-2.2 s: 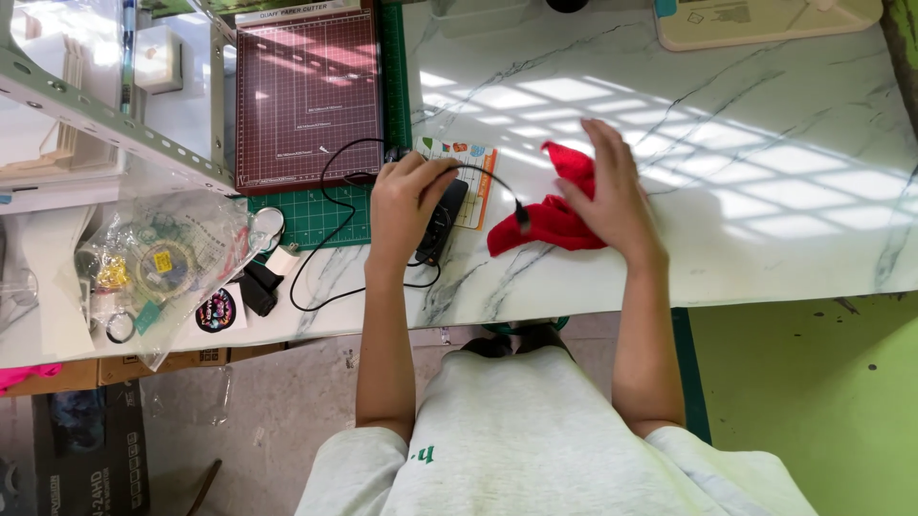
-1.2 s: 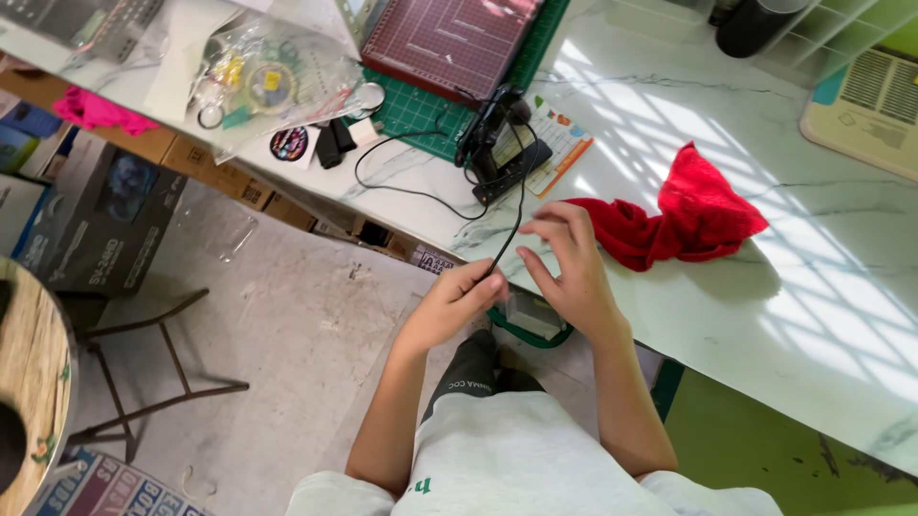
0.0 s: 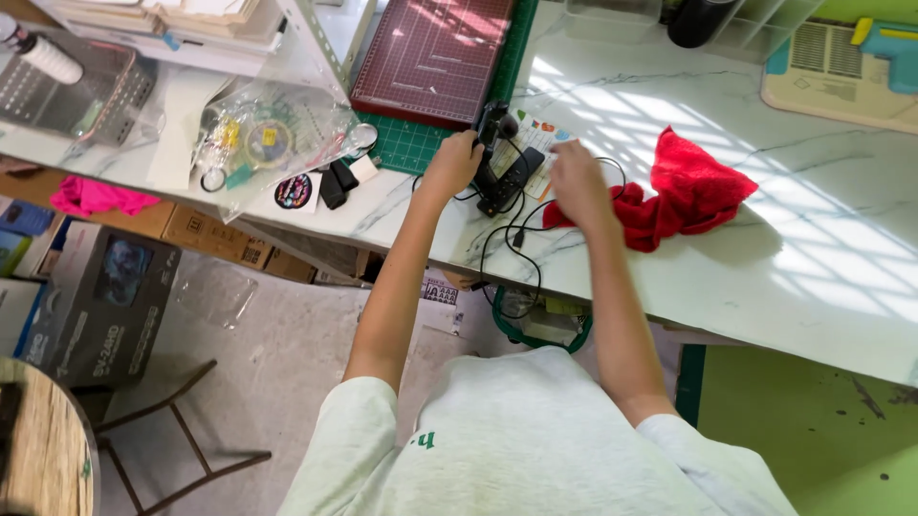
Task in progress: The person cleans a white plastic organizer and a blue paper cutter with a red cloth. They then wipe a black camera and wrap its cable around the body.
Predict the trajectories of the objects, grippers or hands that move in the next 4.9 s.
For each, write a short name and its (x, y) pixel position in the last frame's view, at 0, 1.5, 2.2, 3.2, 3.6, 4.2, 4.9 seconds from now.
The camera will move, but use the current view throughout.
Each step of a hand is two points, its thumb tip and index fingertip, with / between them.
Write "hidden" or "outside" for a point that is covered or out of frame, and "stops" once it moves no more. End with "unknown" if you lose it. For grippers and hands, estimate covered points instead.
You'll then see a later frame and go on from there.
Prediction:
black wired game controller: (491, 140) (538, 124) (596, 245) (536, 183) (566, 240) (533, 204) (551, 224)
left hand: (481, 145)/(475, 142) (489, 138)/(506, 136) (553, 251)/(551, 235) (504, 200)/(494, 190) (537, 258)/(526, 238) (480, 227)/(482, 205) (530, 243)/(517, 226)
right hand: (556, 163)/(552, 151) (579, 199)/(563, 205) (622, 208)/(621, 201) (578, 264)/(581, 248) (593, 189)/(595, 179) (535, 236)/(527, 229) (618, 224)/(629, 212)

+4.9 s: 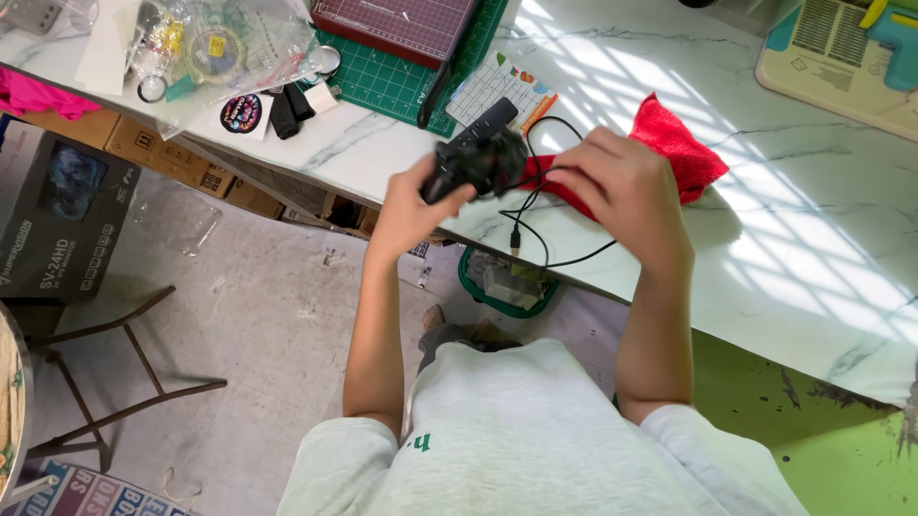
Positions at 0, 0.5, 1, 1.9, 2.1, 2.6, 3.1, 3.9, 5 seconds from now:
black wired game controller: (478, 165) (499, 190) (466, 122) (522, 208) (510, 199) (453, 129) (489, 173) (495, 212) (526, 202)
left hand: (470, 191)/(461, 172) (465, 206)/(467, 181) (433, 136)/(439, 125) (500, 233)/(499, 198) (484, 204)/(501, 152) (417, 143)/(426, 138) (470, 197)/(457, 182) (462, 234)/(469, 196) (508, 223)/(500, 198)
right hand: (552, 175)/(564, 163) (516, 196)/(515, 171) (497, 225)/(510, 223) (531, 164)/(527, 161) (514, 198)/(507, 194) (520, 212)/(532, 208) (558, 167)/(582, 153) (516, 197)/(515, 199) (553, 158)/(574, 150)

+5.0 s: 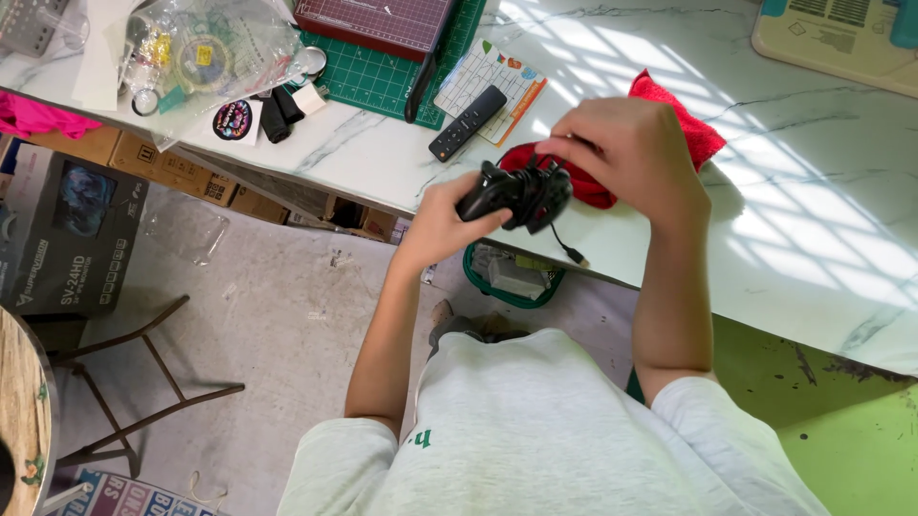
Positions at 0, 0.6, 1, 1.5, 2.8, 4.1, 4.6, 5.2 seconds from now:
black wired game controller: (519, 195) (525, 202) (489, 146) (419, 138) (449, 132) (539, 212) (548, 239) (444, 121)
left hand: (503, 217)/(494, 192) (496, 216)/(501, 184) (442, 160)/(456, 149) (393, 160)/(393, 155) (408, 153)/(426, 145) (518, 240)/(514, 204) (519, 268)/(513, 232) (412, 152)/(416, 132)
right hand: (542, 149)/(563, 140) (505, 130)/(502, 161) (493, 195)/(491, 202) (543, 193)/(551, 184) (500, 210)/(506, 200) (552, 195)/(564, 174) (564, 203)/(566, 178) (511, 196)/(518, 192)

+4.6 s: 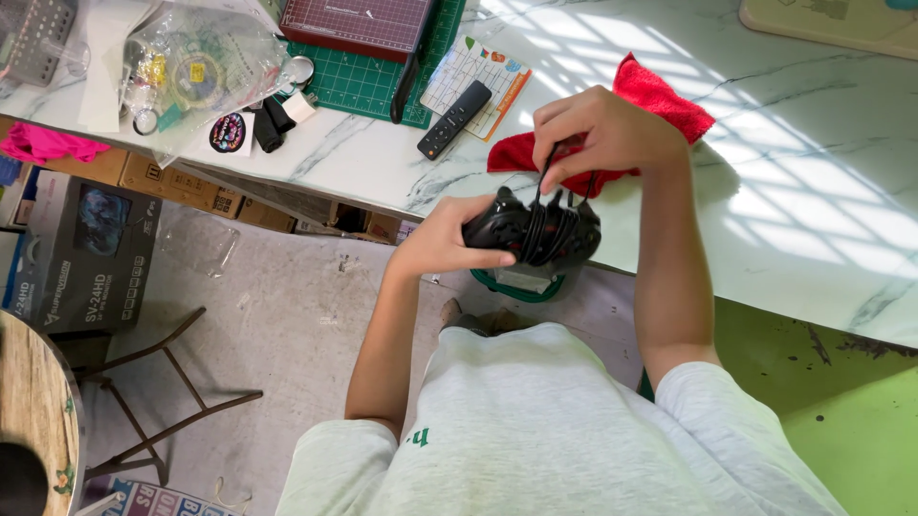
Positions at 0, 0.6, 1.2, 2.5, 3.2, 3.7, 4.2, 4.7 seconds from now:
black wired game controller: (535, 232) (428, 122) (424, 135) (469, 209) (399, 119) (391, 120) (382, 124) (393, 124)
left hand: (508, 262)/(502, 228) (399, 154)/(402, 135) (391, 161)/(408, 148) (442, 249)/(439, 209) (363, 149)/(375, 132) (377, 153)/(378, 134) (374, 149)/(380, 130) (361, 141)/(386, 142)
right hand: (547, 195)/(547, 170) (497, 191)/(505, 187) (523, 185)/(536, 178) (494, 162)/(498, 143) (421, 186)/(423, 161) (396, 173)/(402, 152) (390, 146)/(401, 120) (404, 174)/(415, 158)

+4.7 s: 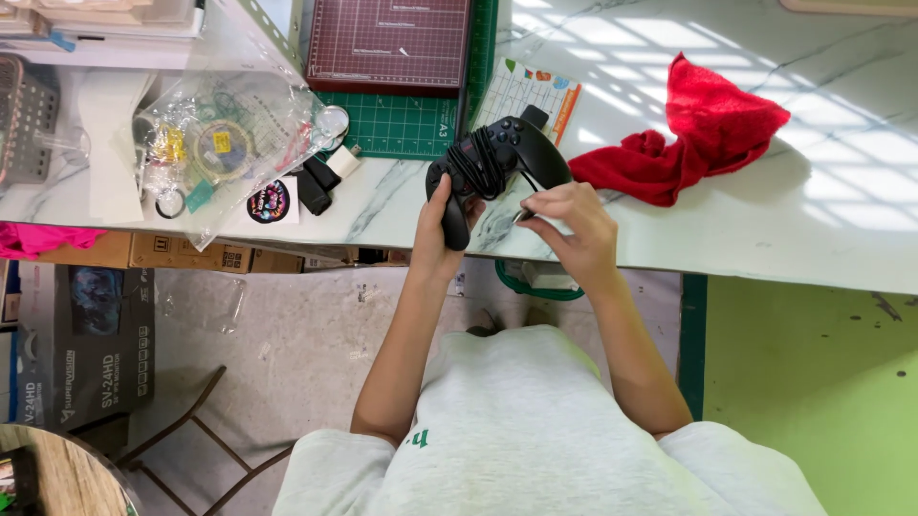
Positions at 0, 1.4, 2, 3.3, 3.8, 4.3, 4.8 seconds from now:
black wired game controller: (488, 162) (527, 207) (514, 198) (521, 214) (537, 210) (548, 210) (554, 210)
left hand: (442, 180)/(463, 176) (495, 234)/(513, 203) (498, 202)/(477, 191) (495, 227)/(499, 221) (520, 238)/(514, 199) (530, 240)/(535, 213) (535, 244)/(545, 217)
right hand: (522, 216)/(540, 201) (556, 185)/(544, 178) (558, 204)/(569, 191) (550, 221)/(536, 207) (547, 233)/(535, 218) (560, 243)/(551, 229) (568, 243)/(562, 224)

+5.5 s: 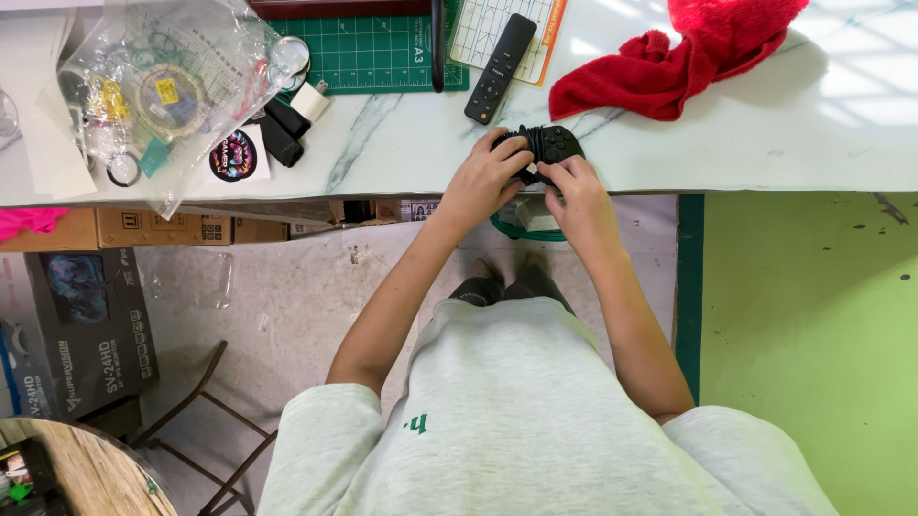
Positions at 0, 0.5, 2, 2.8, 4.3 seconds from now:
black wired game controller: (539, 151) (546, 153) (524, 157) stops
left hand: (517, 186)/(530, 158) (514, 181)/(529, 158) (515, 182)/(509, 156) stops
right hand: (550, 188)/(540, 167) (551, 185)/(538, 166) (557, 172)/(532, 156) (552, 170)/(542, 151) (545, 168)/(536, 149)

